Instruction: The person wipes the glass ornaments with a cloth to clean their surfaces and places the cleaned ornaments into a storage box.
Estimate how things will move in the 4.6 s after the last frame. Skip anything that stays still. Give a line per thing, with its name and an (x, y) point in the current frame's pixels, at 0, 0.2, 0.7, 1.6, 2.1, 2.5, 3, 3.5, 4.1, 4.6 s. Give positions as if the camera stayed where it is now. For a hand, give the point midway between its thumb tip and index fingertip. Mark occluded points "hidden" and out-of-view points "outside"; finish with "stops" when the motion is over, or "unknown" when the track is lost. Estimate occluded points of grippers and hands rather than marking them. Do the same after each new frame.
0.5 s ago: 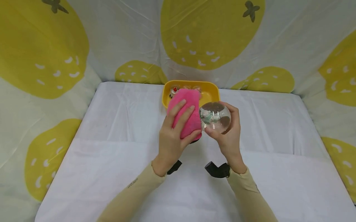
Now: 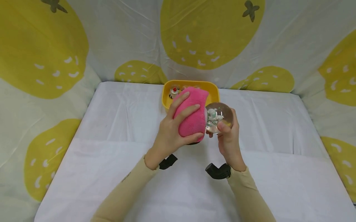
pink cleaning cloth: (190, 115) (190, 114) (185, 118) (187, 121) (175, 121) (169, 125) (163, 125) (162, 125) (164, 128) (165, 129)
glass snow globe with pink base: (213, 118) (212, 117) (210, 121) (211, 120) (212, 123) (213, 123) (212, 112) (210, 100) (211, 93) (208, 95)
left hand: (204, 121) (203, 121) (198, 121) (200, 129) (185, 123) (179, 127) (174, 126) (173, 126) (175, 129) (176, 131)
right hand: (222, 113) (220, 113) (219, 120) (221, 112) (226, 113) (222, 115) (220, 106) (216, 94) (216, 86) (214, 90)

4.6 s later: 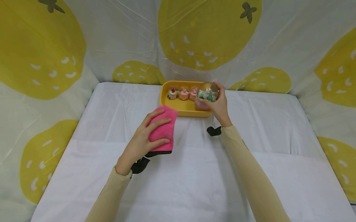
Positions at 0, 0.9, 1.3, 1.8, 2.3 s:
pink cleaning cloth: (162, 129) (163, 131) (163, 136) (171, 144) (173, 147)
left hand: (174, 132) (175, 134) (175, 139) (184, 148) (190, 153)

